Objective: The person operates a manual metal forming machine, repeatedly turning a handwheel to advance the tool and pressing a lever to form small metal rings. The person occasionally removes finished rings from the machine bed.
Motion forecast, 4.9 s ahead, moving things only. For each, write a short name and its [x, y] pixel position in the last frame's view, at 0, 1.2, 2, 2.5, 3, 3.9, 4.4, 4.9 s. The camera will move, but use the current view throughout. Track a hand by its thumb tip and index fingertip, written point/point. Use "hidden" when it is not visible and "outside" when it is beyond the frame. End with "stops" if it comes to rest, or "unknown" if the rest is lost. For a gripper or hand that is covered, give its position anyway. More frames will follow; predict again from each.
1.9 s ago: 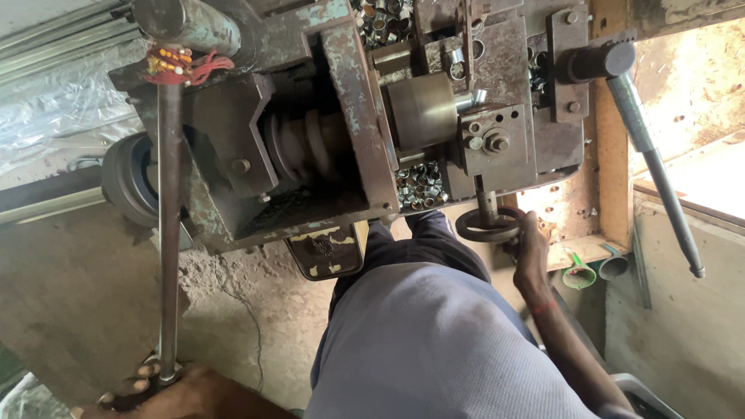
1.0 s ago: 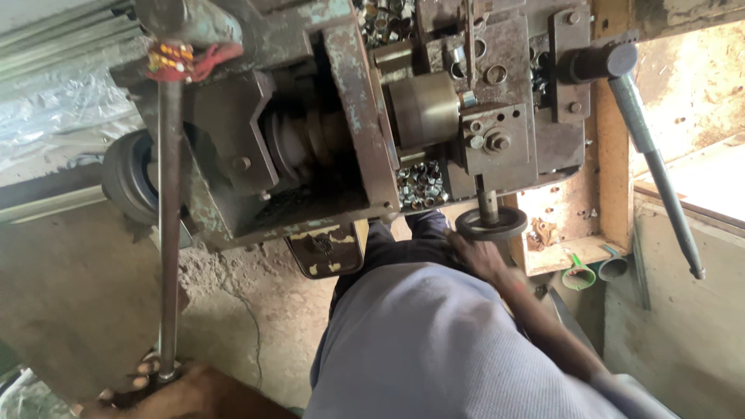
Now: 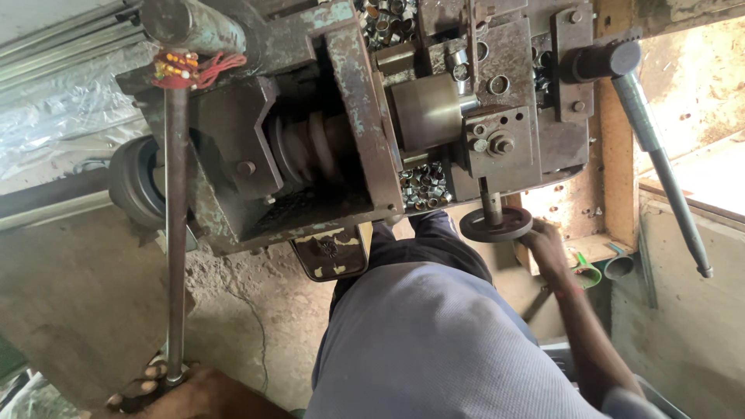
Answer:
left hand: [153, 391]/[90, 415] [146, 381]/[85, 414] [146, 390]/[89, 416] [145, 393]/[90, 416] [124, 382]/[80, 403] [147, 384]/[94, 414] unknown
right hand: [519, 230]/[508, 221] [471, 231]/[473, 231] [471, 240]/[464, 234] [482, 233]/[472, 240] [549, 206]/[505, 216] [503, 243]/[494, 240] [484, 243]/[477, 238] [500, 236]/[481, 239]

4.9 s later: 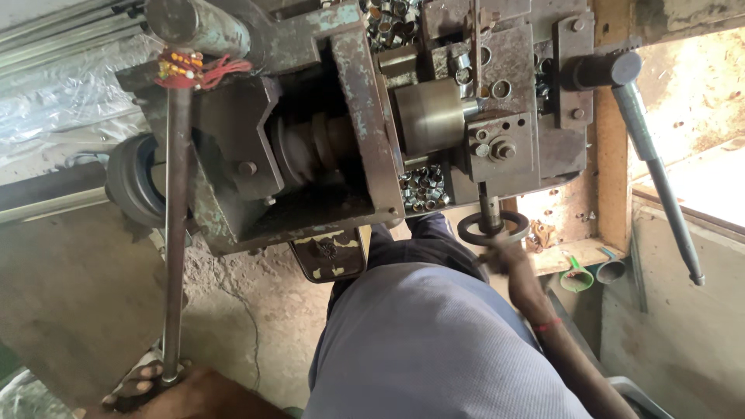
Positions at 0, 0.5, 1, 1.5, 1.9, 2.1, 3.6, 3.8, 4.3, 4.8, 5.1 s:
left hand: [150, 383]/[102, 415] [125, 395]/[89, 397] [147, 386]/[91, 417] [155, 384]/[97, 417] [145, 390]/[90, 415] [145, 386]/[94, 412] unknown
right hand: [499, 238]/[480, 240] [548, 208]/[504, 215] [462, 236]/[464, 233] [477, 241]/[465, 228] [496, 251]/[496, 233] [474, 230]/[478, 219] [491, 250]/[481, 248] [482, 234]/[475, 228] [497, 230]/[494, 222] [546, 209]/[504, 215] [550, 206]/[504, 213]

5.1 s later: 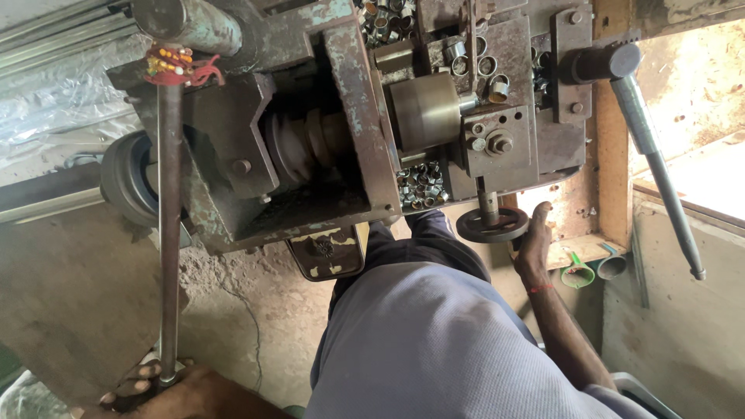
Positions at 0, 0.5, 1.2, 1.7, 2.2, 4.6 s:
left hand: [142, 384]/[80, 414] [144, 388]/[82, 410] [129, 382]/[86, 405] [135, 381]/[84, 411] [139, 379]/[85, 412] [142, 385]/[98, 405]
right hand: [551, 203]/[504, 210] [462, 232]/[462, 227] [471, 230]/[471, 229] [472, 241]/[467, 240] [548, 205]/[504, 216] [547, 208]/[508, 213]

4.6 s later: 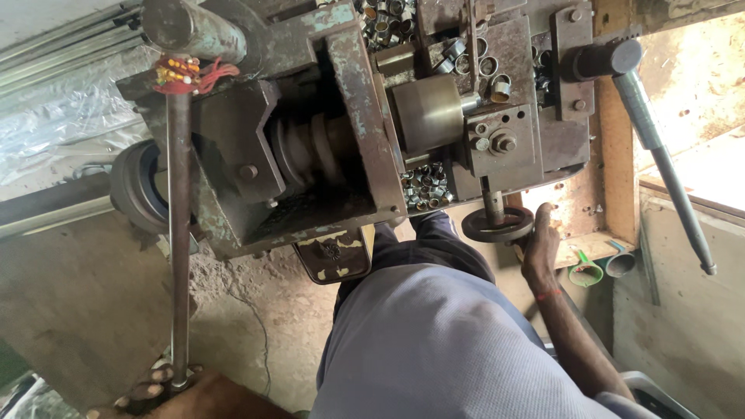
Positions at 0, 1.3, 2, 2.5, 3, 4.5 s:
left hand: [146, 389]/[102, 411] [158, 376]/[98, 415] [136, 389]/[97, 406] [144, 384]/[99, 410] [157, 388]/[103, 413] [143, 401]/[109, 413]
right hand: [549, 205]/[510, 211] [464, 237]/[466, 241] [477, 231]/[475, 227] [554, 201]/[511, 213] [528, 220]/[508, 223] [509, 232]/[496, 236]

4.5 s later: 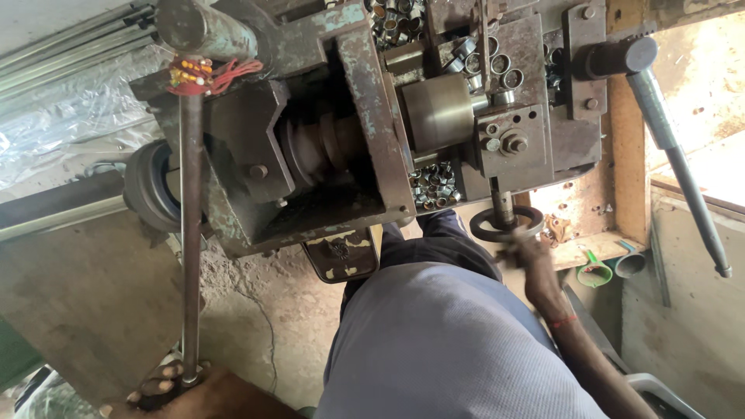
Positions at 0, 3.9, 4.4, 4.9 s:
right hand: [519, 232]/[505, 235] [499, 229]/[496, 220] [495, 231]/[491, 225] [561, 203]/[519, 211]

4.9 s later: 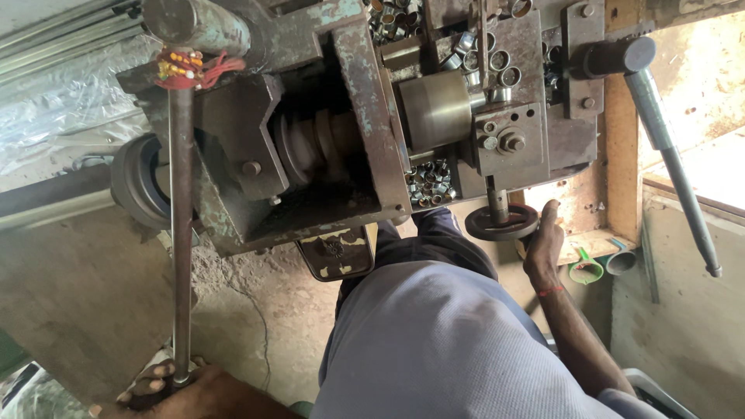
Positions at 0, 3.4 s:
black metal handwheel: [502, 222] [480, 217]
right hand: [558, 201]/[515, 209] [500, 231]/[496, 226]

